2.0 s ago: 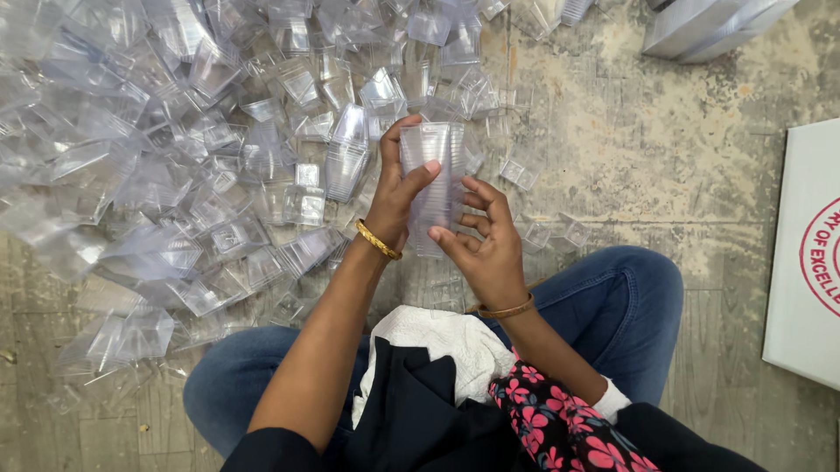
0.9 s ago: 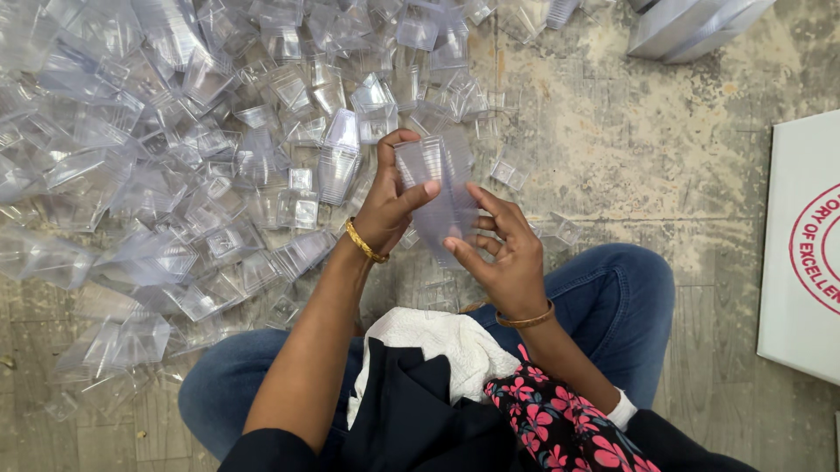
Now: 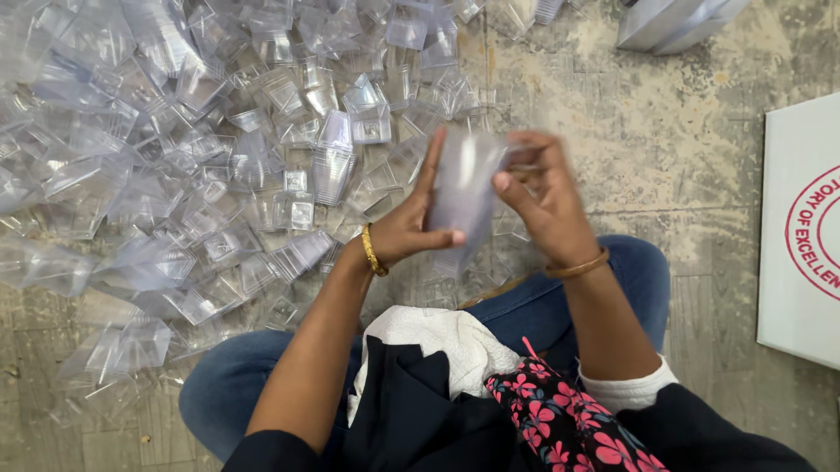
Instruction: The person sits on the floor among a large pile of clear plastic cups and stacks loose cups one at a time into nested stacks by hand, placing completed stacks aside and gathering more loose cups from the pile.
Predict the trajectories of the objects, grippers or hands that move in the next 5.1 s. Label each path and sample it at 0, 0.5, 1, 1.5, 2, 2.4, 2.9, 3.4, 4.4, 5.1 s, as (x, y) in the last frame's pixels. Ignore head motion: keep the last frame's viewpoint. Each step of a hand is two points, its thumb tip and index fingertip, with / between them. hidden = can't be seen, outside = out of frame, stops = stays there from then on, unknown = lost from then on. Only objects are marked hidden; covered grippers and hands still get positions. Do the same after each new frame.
stack of clear plastic cups: (462, 197) (429, 176) (362, 145) (356, 178) (406, 237) (427, 253) (637, 96) (662, 45) stops
clear plastic cup: hidden hidden hidden (445, 271) (440, 138) hidden hidden hidden hidden hidden
left hand: (460, 245)/(437, 132) (440, 206)/(393, 105) (335, 151)/(327, 83) (314, 140)/(334, 105) (372, 169)/(402, 158) (392, 180)/(421, 176) (388, 210)/(391, 191) (196, 378)/(158, 385) (309, 226)/(270, 209) (339, 208)/(330, 186)
right hand: (509, 175)/(519, 131) (486, 201)/(455, 179) (499, 232)/(489, 206) (440, 269)/(434, 251) (469, 148)/(458, 139) (447, 264)/(433, 213) (614, 90)/(643, 88) (582, 124)/(614, 104) (545, 157)/(557, 138) (461, 231)/(458, 183)

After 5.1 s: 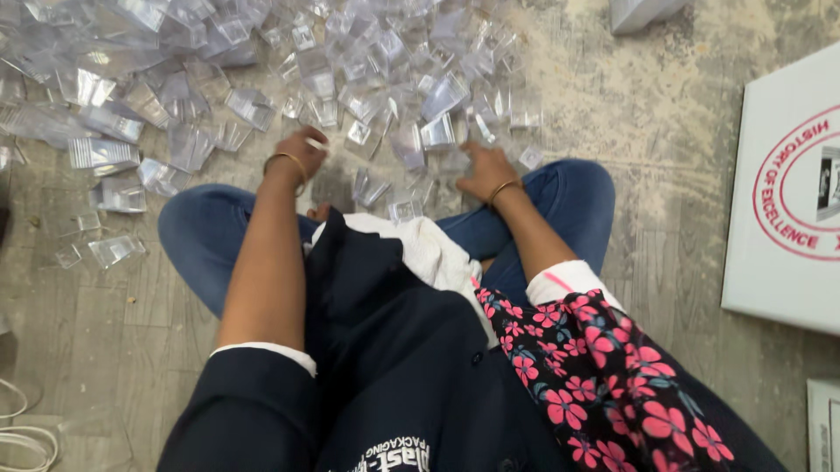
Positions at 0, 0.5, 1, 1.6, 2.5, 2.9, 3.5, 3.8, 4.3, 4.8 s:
stack of clear plastic cups: hidden hidden (359, 151) (387, 174) (385, 168) (377, 162) (379, 159) (382, 162) (404, 207) (405, 206)
clear plastic cup: hidden hidden (415, 151) (415, 151) (415, 151) (412, 148) (433, 169) (455, 154) (407, 189) hidden
left hand: (339, 146)/(335, 128) (381, 174)/(374, 165) (364, 140)/(345, 123) (397, 149)/(401, 151) (392, 148)/(390, 143) (369, 124)/(384, 143) (350, 117)/(381, 126) (365, 118)/(376, 125) (412, 168)/(429, 153) (418, 175)/(419, 170)
right hand: (448, 181)/(451, 137) (464, 154)/(468, 111) (491, 168)/(504, 149) (460, 176)/(465, 161) (467, 197)/(461, 184) (419, 181)/(421, 152) (441, 195)/(448, 155) (461, 187)/(476, 145) (438, 210)/(427, 168) (473, 178)/(475, 176)

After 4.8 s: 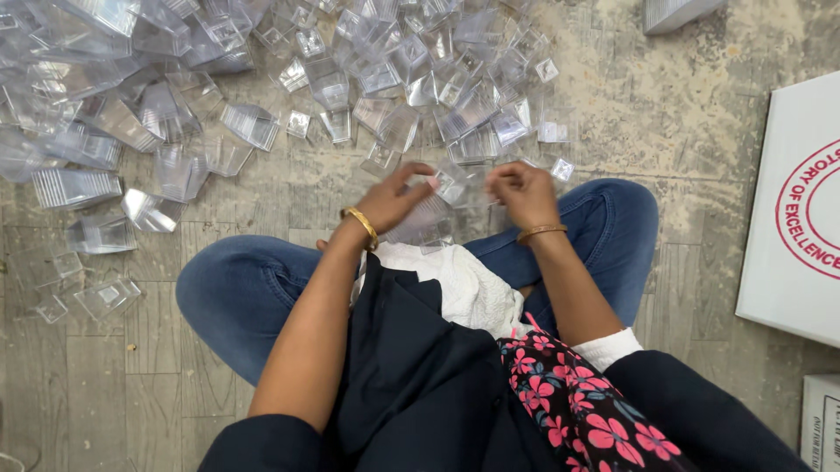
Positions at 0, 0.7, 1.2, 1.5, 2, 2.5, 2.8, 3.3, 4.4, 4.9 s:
stack of clear plastic cups: (417, 216) (416, 210) (399, 199) (399, 192) (413, 188) (410, 196) (389, 189) (397, 207) (390, 198) (380, 187)
left hand: (433, 185)/(429, 176) (418, 173)/(419, 169) (396, 148)/(401, 147) (394, 146)/(398, 141) (420, 180)/(418, 142) (435, 183)/(419, 151) (399, 150)/(383, 143) (408, 159)/(389, 151) (389, 152)/(376, 163) (367, 140)/(368, 144)
right hand: (485, 182)/(487, 179) (453, 166)/(456, 156) (431, 144)/(429, 136) (458, 115)/(455, 105) (420, 136)/(417, 95) (447, 199)/(440, 183) (462, 248)/(451, 242) (461, 153)/(447, 143) (395, 129)/(397, 105) (389, 127)/(378, 120)

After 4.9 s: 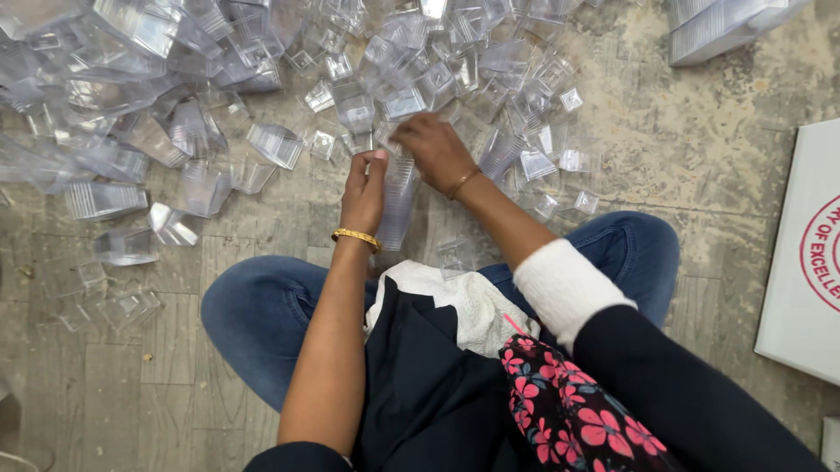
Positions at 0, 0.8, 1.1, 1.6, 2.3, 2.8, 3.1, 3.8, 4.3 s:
stack of clear plastic cups: (396, 203) (419, 206) (418, 203) (437, 212) (415, 175) (420, 193) (418, 186) (421, 194) (422, 196)
clear plastic cup: (497, 152) (481, 168) (479, 172) (460, 185) hidden hidden hidden hidden hidden
left hand: (386, 157)/(386, 161) (415, 156)/(421, 152) (415, 153)/(419, 149) (440, 173)/(453, 152) (376, 139)/(371, 107) (383, 146)/(417, 126) (404, 167)/(394, 119) (403, 167)/(390, 133) (401, 165)/(386, 132)
right hand: (408, 146)/(398, 139) (482, 183)/(490, 165) (478, 188)/(488, 147) (474, 170)/(467, 167) (422, 240)/(443, 182) (410, 268)/(446, 138) (420, 262)/(453, 154) (427, 242)/(447, 170) (434, 247)/(445, 177)

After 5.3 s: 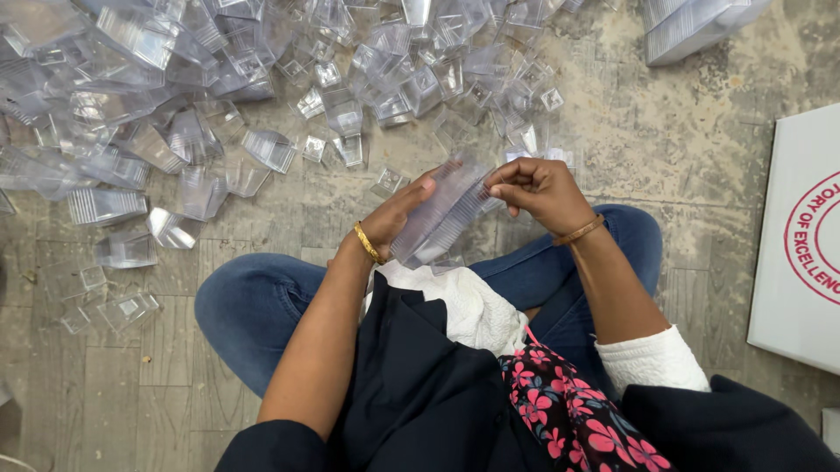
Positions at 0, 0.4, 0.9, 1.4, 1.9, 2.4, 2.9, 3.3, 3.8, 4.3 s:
stack of clear plastic cups: (441, 212) (444, 213) (387, 181) (409, 195) (428, 224) (430, 220) (461, 211) (667, 110) (665, 59) (665, 59)
clear plastic cup: hidden hidden hidden hidden hidden hidden hidden (520, 156) (520, 156) (515, 177)
left hand: (434, 181)/(455, 165) (434, 181)/(456, 173) (367, 152)/(383, 144) (393, 156)/(406, 142) (425, 176)/(443, 175) (416, 169)/(442, 174) (431, 167)/(445, 167) (389, 159)/(389, 146) (438, 188)/(438, 163) (421, 163)/(416, 158)
right hand: (495, 190)/(488, 185) (499, 188)/(493, 184) (491, 246)/(489, 241) (478, 238)/(473, 234) (505, 179)/(502, 172) (513, 159)/(508, 158) (466, 240)/(479, 188) (652, 98)/(680, 98) (579, 151)/(580, 147) (522, 169)/(520, 157)

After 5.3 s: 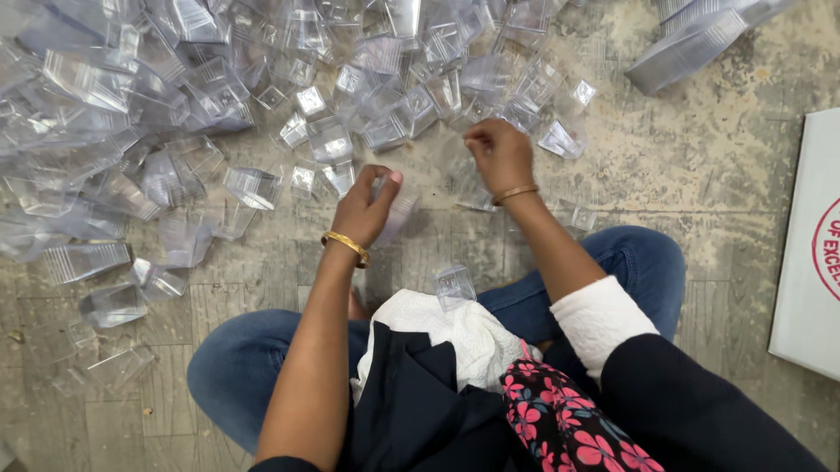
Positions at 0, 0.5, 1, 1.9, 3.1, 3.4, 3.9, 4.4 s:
short stack of clear plastic cups: (394, 216) (400, 215) (409, 220) (429, 243) (408, 214) (405, 211) (418, 232) (410, 221)
clear plastic cup: hidden hidden (523, 138) (476, 199) (429, 160) (432, 153) (464, 181) (437, 162)
left hand: (399, 176)/(393, 171) (400, 170)/(398, 179) (413, 177)/(405, 181) (460, 211)/(452, 211) (420, 175)/(431, 167) (417, 169)/(418, 178) (432, 188)/(431, 207) (414, 173)/(430, 182)
right hand: (462, 148)/(461, 141) (480, 92)/(498, 45) (549, 140)/(553, 135) (498, 206)/(494, 178) (527, 234)/(520, 198) (467, 298)/(450, 257) (498, 172)/(493, 178) (519, 102)/(523, 84)

